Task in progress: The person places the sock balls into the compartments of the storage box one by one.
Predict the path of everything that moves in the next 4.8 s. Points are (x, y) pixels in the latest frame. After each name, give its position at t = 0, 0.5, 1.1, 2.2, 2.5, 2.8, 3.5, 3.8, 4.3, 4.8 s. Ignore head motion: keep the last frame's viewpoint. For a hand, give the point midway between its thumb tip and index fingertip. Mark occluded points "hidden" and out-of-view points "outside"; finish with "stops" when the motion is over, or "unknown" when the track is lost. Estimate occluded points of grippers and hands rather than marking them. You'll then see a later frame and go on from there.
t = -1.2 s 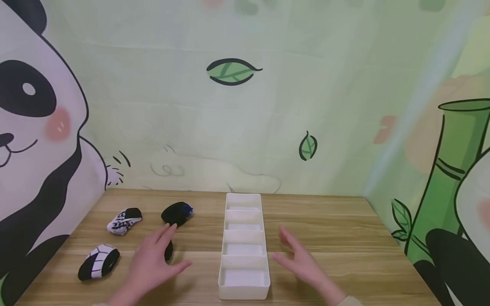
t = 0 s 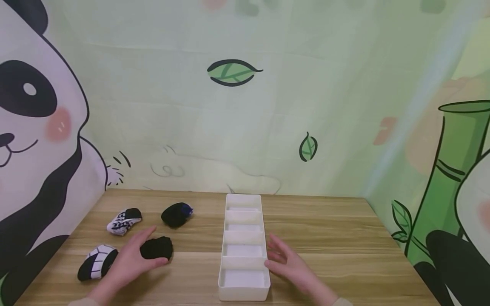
plain black sock ball: (155, 249) (155, 249) (156, 249) (181, 242) (191, 235) (200, 228) (219, 215) (226, 209) (234, 201) (235, 199)
left hand: (166, 235) (165, 236) (165, 240) (187, 234) (196, 227) (204, 220) (220, 209) (225, 204) (232, 196) (232, 194)

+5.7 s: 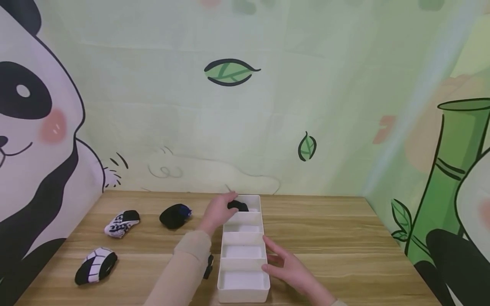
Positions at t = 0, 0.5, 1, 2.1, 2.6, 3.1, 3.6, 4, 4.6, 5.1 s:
left hand: (235, 198) (231, 196) (225, 197) (194, 193) (185, 197) (181, 202) (181, 205) (181, 207) (181, 209) (185, 211)

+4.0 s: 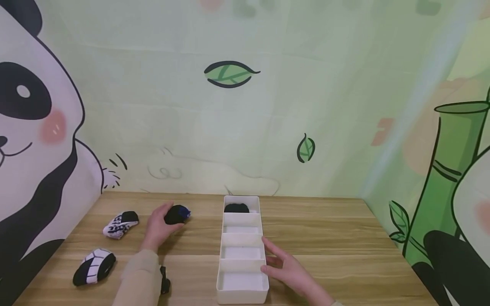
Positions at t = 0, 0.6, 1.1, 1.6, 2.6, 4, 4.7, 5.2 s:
black sock ball with blue accent: (176, 216) (178, 217) (182, 219) (192, 217) (219, 209) (238, 217) (241, 222) (238, 226)
left hand: (180, 208) (180, 211) (184, 212) (195, 209) (220, 203) (238, 212) (241, 214) (242, 215)

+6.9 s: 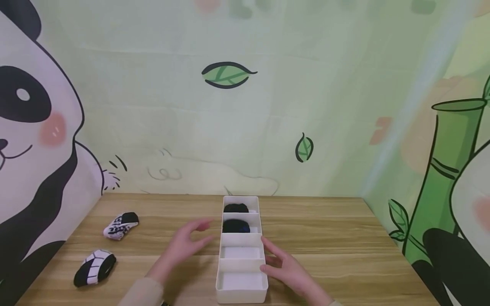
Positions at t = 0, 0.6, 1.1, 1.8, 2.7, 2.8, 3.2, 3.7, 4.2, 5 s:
black and white grid-patterned sock ball: (95, 268) (95, 268) (95, 268) (95, 268) (95, 268) (95, 268) (95, 268) (95, 268) (100, 265) (112, 261)
left hand: (212, 223) (186, 226) (154, 224) (122, 231) (106, 239) (107, 239) (107, 243) (112, 249) (113, 251) (123, 249)

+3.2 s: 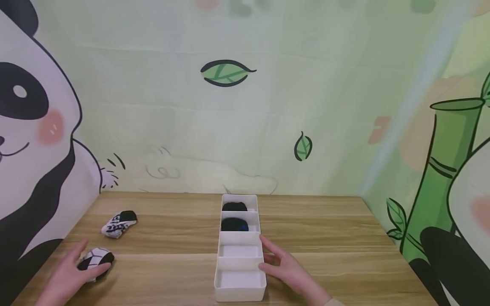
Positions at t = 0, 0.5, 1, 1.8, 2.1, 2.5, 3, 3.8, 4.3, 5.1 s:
black and white grid-patterned sock ball: (94, 264) (94, 264) (98, 263) (110, 259) (126, 256) (142, 249) (167, 244) (204, 237) (224, 235) (237, 241)
left hand: (105, 241) (110, 247) (111, 250) (121, 247) (136, 244) (151, 239) (174, 234) (208, 227) (226, 226) (239, 231)

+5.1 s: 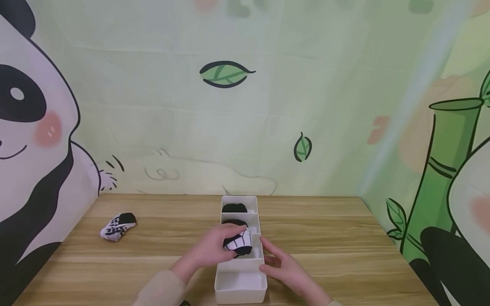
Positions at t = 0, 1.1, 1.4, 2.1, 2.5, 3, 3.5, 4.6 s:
left hand: (239, 233) (232, 229) (224, 224) (196, 215) (175, 208) (155, 204) (141, 202) (127, 210)

